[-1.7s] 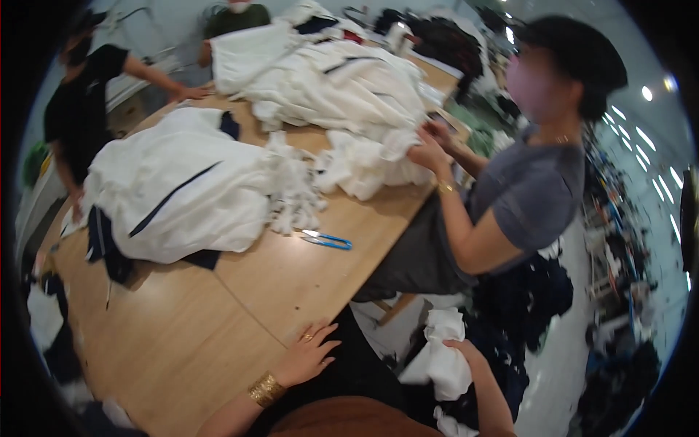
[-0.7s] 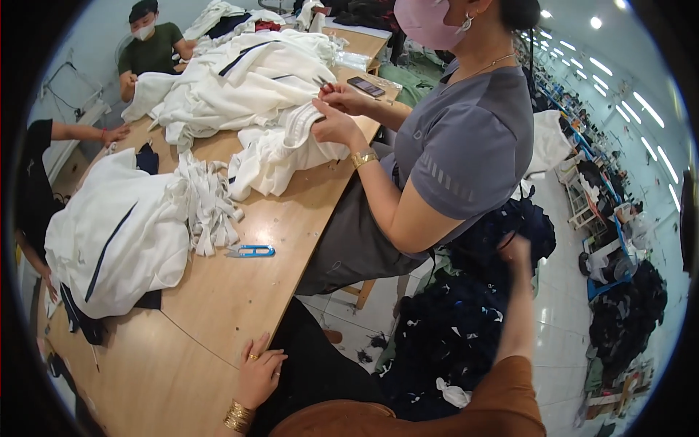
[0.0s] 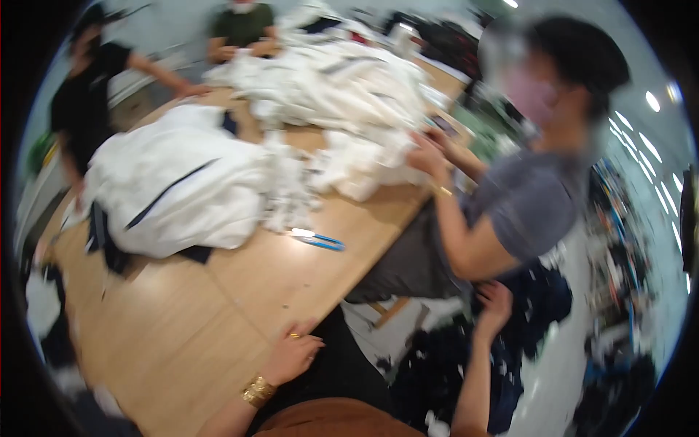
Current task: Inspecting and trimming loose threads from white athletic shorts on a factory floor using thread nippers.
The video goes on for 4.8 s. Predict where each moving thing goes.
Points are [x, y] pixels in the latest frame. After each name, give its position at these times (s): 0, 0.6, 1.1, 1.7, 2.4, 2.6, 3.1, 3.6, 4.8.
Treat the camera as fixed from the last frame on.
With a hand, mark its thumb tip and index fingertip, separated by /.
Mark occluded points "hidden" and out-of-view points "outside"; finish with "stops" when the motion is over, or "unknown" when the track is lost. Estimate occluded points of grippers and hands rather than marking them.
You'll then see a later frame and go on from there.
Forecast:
left hand: [316, 351]/[322, 347] [325, 353]/[332, 347] [320, 351]/[327, 347] [500, 254]/[518, 232] [532, 216]/[532, 191] [535, 201]/[532, 186] [548, 166]/[543, 156] [558, 150]/[553, 142] [541, 232]/[524, 183]
right hand: [498, 293]/[492, 284] [522, 267]/[515, 249] [522, 267]/[521, 257] [522, 259]/[536, 253] [582, 194]/[583, 193] [582, 186]/[583, 185] [559, 192]/[576, 177] [585, 166]/[586, 163] [577, 176]/[572, 167]

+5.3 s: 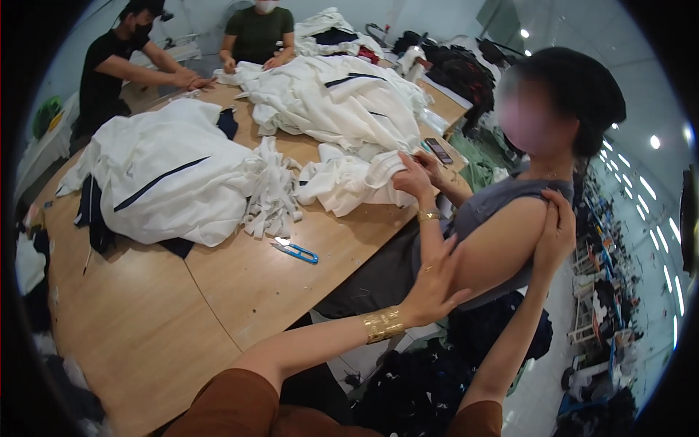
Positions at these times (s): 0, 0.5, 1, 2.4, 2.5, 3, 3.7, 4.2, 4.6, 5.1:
left hand: [472, 289]/[464, 242] [534, 235]/[525, 187] [488, 285]/[487, 238] [295, 340]/[303, 335] [291, 339]/[299, 333] [293, 341]/[299, 336] stops
right hand: [554, 203]/[549, 194] [558, 209]/[554, 201] [553, 216]/[550, 205] [536, 248]/[541, 242] [531, 254]/[534, 248] [495, 284]/[500, 299] [484, 275]/[498, 273] [480, 278]/[496, 272] [467, 285]/[482, 283] [461, 288]/[486, 288]

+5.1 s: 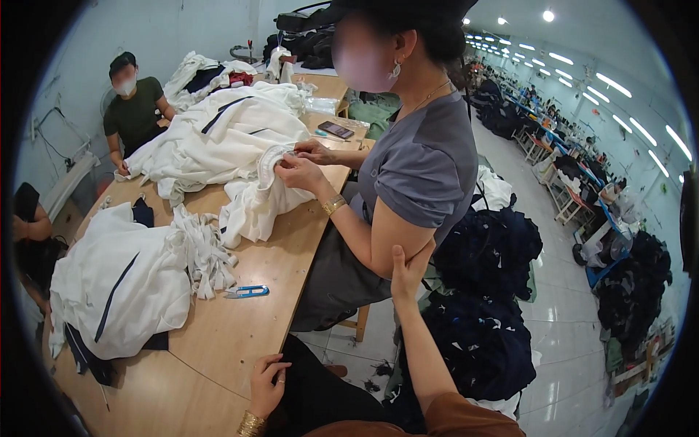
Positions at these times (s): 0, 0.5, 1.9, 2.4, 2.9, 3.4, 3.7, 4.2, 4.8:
right hand: [397, 243]/[426, 228] [404, 233]/[415, 231] [413, 231]/[434, 223] [451, 216]/[450, 212] [426, 235]/[439, 223] [433, 230]/[440, 221] [414, 245]/[427, 228] [392, 213]/[393, 186] [381, 205]/[399, 204]

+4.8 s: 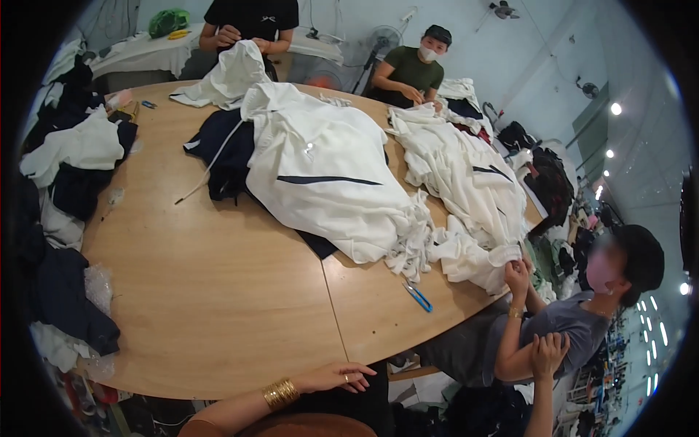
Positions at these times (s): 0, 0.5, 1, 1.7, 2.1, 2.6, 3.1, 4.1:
white shorts with navy stripes: [328, 180] [328, 180] [334, 176] [314, 276] [224, 252] [218, 297] [268, 302] [270, 285]
left hand: [360, 374]/[372, 373] [298, 222]/[302, 214] [285, 164]/[274, 163] [182, 186]/[184, 166] unknown
right hand: [538, 332]/[542, 340] [541, 331]/[545, 341] [534, 332]/[541, 336] [537, 324]/[543, 335] [468, 327]/[467, 319] [284, 339]/[283, 312] [369, 289]/[357, 268] [405, 304]/[413, 289]

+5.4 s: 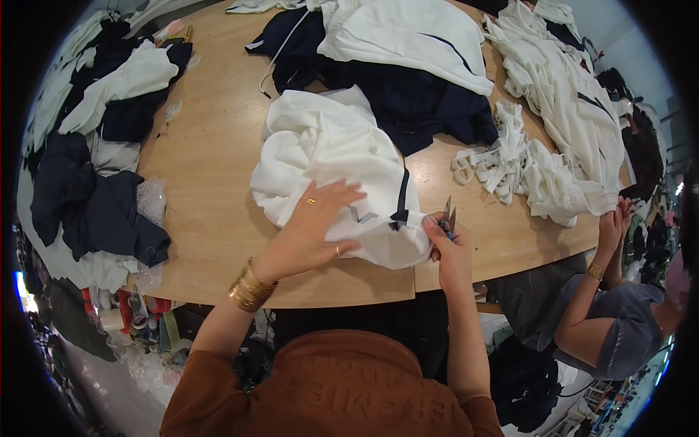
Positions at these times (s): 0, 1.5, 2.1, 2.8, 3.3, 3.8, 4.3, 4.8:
blue thread nippers: [447, 222] [423, 220] [451, 211] [410, 290] [455, 282] [428, 279] [427, 277] [432, 296]
white shorts with navy stripes: [336, 180] [335, 177] [347, 198] [347, 197] [347, 195] stops
left hand: [345, 224]/[349, 208] [355, 239]/[346, 216] [363, 245]/[376, 263] [374, 251]/[378, 266] [381, 260]/[389, 264] [387, 264]/[390, 269] stops
right hand: [430, 217]/[425, 228] [409, 218]/[410, 203] [434, 212]/[436, 207] [390, 274]/[394, 262] [421, 278]/[436, 263] [411, 280]/[430, 268] [414, 279]/[431, 270] [402, 279]/[415, 261]

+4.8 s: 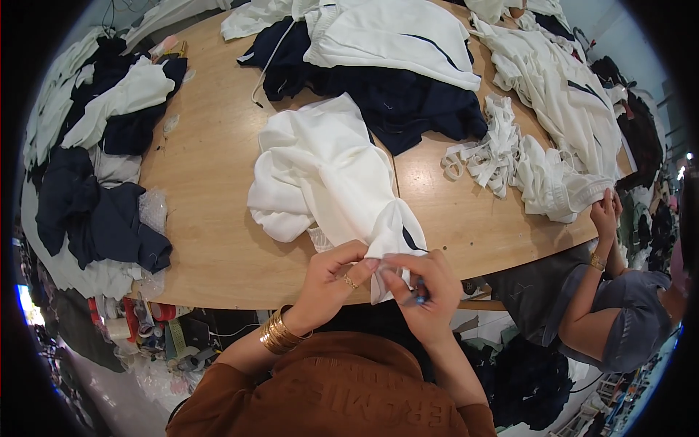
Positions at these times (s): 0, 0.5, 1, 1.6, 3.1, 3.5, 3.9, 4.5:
blue thread nippers: [417, 288] [419, 274] [496, 279] [529, 252] [386, 228] [463, 248] [471, 256] [472, 259]
white shorts with navy stripes: [334, 191] [332, 193] [349, 204] [385, 191] [339, 208] [349, 213] [361, 218] [361, 220]
left hand: [374, 259]/[377, 264] [364, 258]/[367, 266] [275, 147]/[268, 132] [259, 15]/[259, 4] [355, 284]/[370, 270] [359, 257]/[369, 233] [370, 270]/[378, 245] [376, 279]/[378, 245]
right hand: [389, 274]/[400, 255] [393, 271]/[398, 260] [484, 265]/[479, 270] [523, 242]/[515, 238] [369, 232]/[366, 206] [437, 239]/[442, 220] [447, 247]/[451, 227] [451, 249]/[450, 235]

